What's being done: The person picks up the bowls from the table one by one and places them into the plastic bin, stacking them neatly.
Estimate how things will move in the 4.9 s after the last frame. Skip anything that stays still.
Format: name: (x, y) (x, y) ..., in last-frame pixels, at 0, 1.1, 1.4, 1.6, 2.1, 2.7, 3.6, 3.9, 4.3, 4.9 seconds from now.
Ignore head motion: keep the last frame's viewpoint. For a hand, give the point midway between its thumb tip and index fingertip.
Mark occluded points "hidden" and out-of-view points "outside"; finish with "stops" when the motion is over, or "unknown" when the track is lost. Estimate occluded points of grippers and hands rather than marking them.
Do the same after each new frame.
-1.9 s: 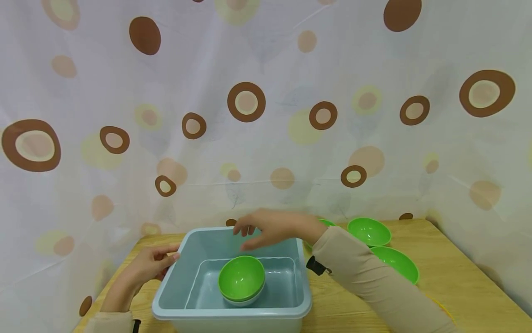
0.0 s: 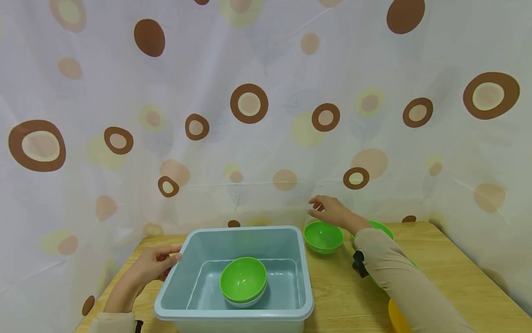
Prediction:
small green bowl: (323, 238) (323, 238) (321, 237) (322, 237) (323, 239) (325, 238) (324, 227) (325, 224) (323, 219) (319, 213)
right hand: (313, 206) (321, 234) (321, 236) (320, 236) (321, 237) (322, 237) (323, 226) (322, 222) (319, 217) (313, 209)

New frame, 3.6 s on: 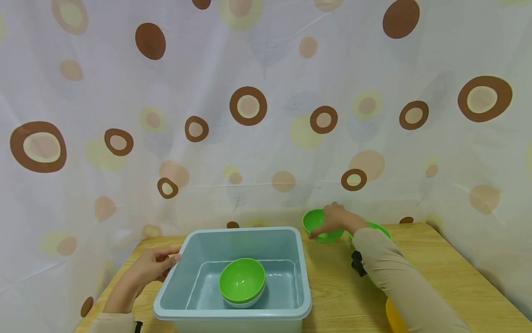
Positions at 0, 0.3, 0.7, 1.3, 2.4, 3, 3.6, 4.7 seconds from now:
small green bowl: (322, 226) (321, 222) (318, 217) (314, 210) (299, 201) (282, 202) (261, 206) (233, 239)
right hand: (321, 227) (320, 223) (318, 218) (312, 210) (298, 202) (282, 203) (262, 202) (238, 240)

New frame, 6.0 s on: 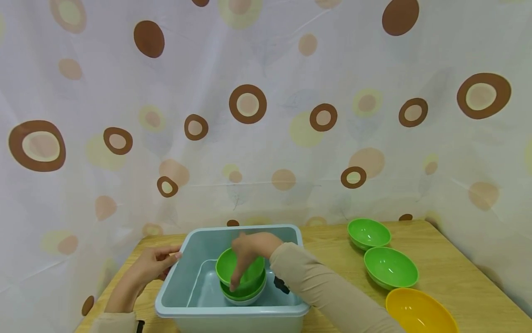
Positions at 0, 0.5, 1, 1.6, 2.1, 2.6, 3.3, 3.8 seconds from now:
right hand: (240, 266) (241, 271) (240, 273) (241, 272) (236, 266) (234, 247) (283, 228) (345, 236)

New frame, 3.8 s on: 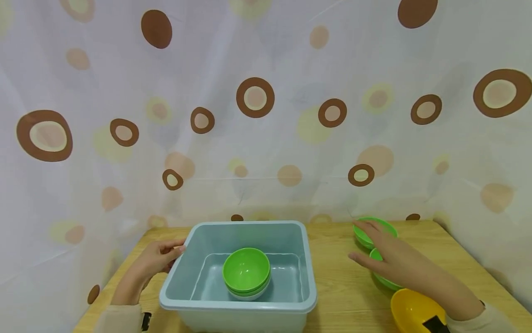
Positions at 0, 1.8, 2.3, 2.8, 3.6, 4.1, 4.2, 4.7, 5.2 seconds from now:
yellow bowl: (420, 314) (420, 314) hidden hidden (410, 308) (404, 294) (402, 292) (389, 274) (375, 259)

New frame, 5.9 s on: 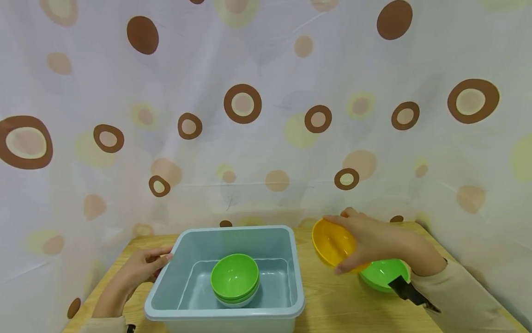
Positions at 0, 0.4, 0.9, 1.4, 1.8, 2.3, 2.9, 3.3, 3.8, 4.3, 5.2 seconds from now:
yellow bowl: (341, 244) (326, 238) (313, 232) (295, 227) (280, 226) (258, 225) (239, 235) (233, 244) (232, 253) (232, 261) (232, 271)
right hand: (331, 241) (320, 235) (307, 229) (291, 224) (276, 223) (254, 222) (235, 233) (231, 241) (230, 252) (230, 260) (230, 270)

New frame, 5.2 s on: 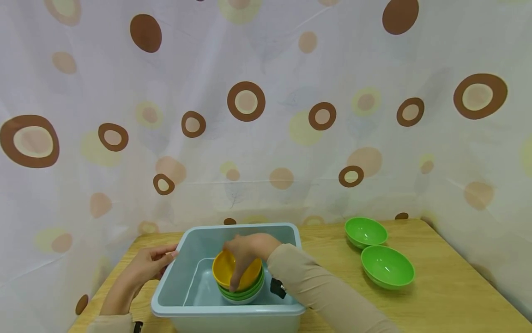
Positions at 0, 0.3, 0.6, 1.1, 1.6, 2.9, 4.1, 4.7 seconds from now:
right hand: (235, 267) (236, 269) (237, 270) (238, 269) (237, 268) (228, 251) (268, 222) (307, 211)

